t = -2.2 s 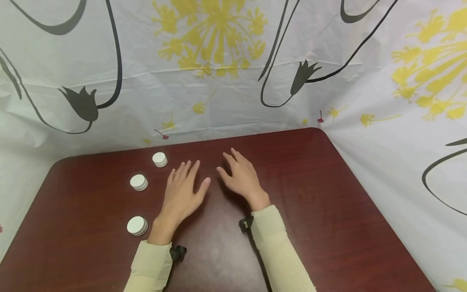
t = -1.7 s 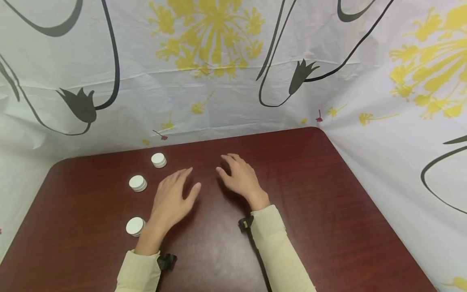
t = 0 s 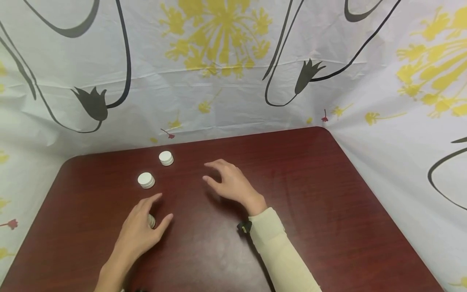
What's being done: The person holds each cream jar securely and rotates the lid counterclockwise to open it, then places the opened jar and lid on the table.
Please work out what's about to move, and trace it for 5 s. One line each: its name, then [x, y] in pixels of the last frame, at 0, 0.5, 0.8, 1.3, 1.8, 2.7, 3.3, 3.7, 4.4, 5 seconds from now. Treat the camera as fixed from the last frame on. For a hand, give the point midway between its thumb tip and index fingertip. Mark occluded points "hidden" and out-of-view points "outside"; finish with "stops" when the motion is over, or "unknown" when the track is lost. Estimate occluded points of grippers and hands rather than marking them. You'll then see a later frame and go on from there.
small white cream jar: [153, 222] [153, 222] [145, 224] [145, 224] [149, 220] [177, 197] [195, 183] [202, 176] [210, 173] [206, 173]
round white jar lid: [150, 219] [150, 219] [143, 220] [142, 220] [147, 216] [176, 192] [194, 179] [201, 172] [212, 169] [210, 169]
left hand: [170, 204] [159, 214] [152, 221] [150, 223] [155, 218] [183, 195] [199, 185] [206, 178] [216, 176] [214, 176]

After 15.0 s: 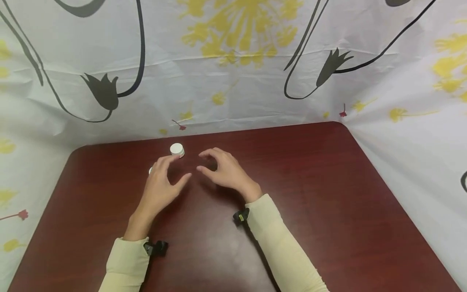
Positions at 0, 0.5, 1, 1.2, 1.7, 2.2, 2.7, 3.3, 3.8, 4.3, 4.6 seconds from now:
small white cream jar: [150, 172] [150, 172] [150, 172] [156, 175] [156, 175] [156, 176] [163, 172] [178, 169] [193, 168] [201, 167] [204, 168]
round white jar lid: [150, 170] [150, 170] [150, 170] [155, 170] [154, 171] [155, 171] [162, 167] [177, 164] [192, 163] [201, 162] [205, 163]
left hand: [188, 166] [175, 168] [164, 168] [163, 170] [162, 173] [163, 174] [169, 170] [183, 166] [198, 166] [206, 165] [209, 166]
right hand: [203, 163] [191, 164] [186, 166] [184, 167] [182, 167] [181, 168] [186, 167] [195, 165] [205, 165] [210, 165] [213, 166]

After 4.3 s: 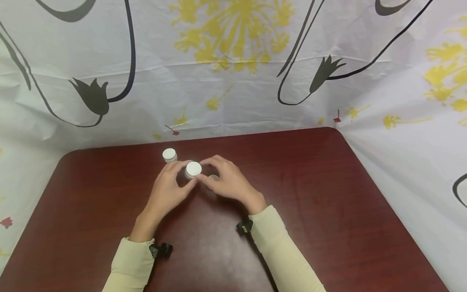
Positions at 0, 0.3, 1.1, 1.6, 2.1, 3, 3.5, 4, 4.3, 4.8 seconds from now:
small white cream jar: [193, 173] [196, 174] [200, 177] stops
round white jar lid: [193, 168] [197, 169] [205, 173] stops
left hand: [199, 171] [202, 172] [208, 176] stops

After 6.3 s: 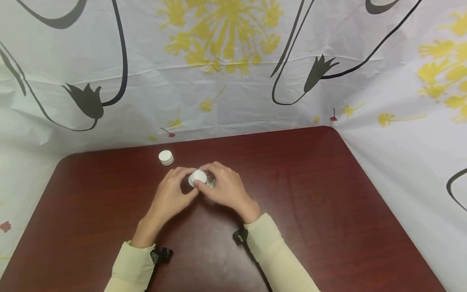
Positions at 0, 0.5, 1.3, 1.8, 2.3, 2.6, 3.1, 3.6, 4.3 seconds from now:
small white cream jar: [194, 181] [195, 180] [194, 180] [194, 179] [194, 179] [193, 179] [192, 178] [191, 180] [198, 201]
round white jar lid: [200, 176] [201, 175] [200, 175] [200, 175] [200, 175] [200, 175] [199, 175] [201, 174] [214, 198]
left hand: [201, 180] [202, 179] [200, 179] [201, 178] [201, 179] [201, 179] [199, 179] [197, 180] [205, 202]
right hand: [201, 178] [202, 176] [199, 174] [200, 174] [200, 175] [200, 176] [202, 175] [204, 176] [215, 199]

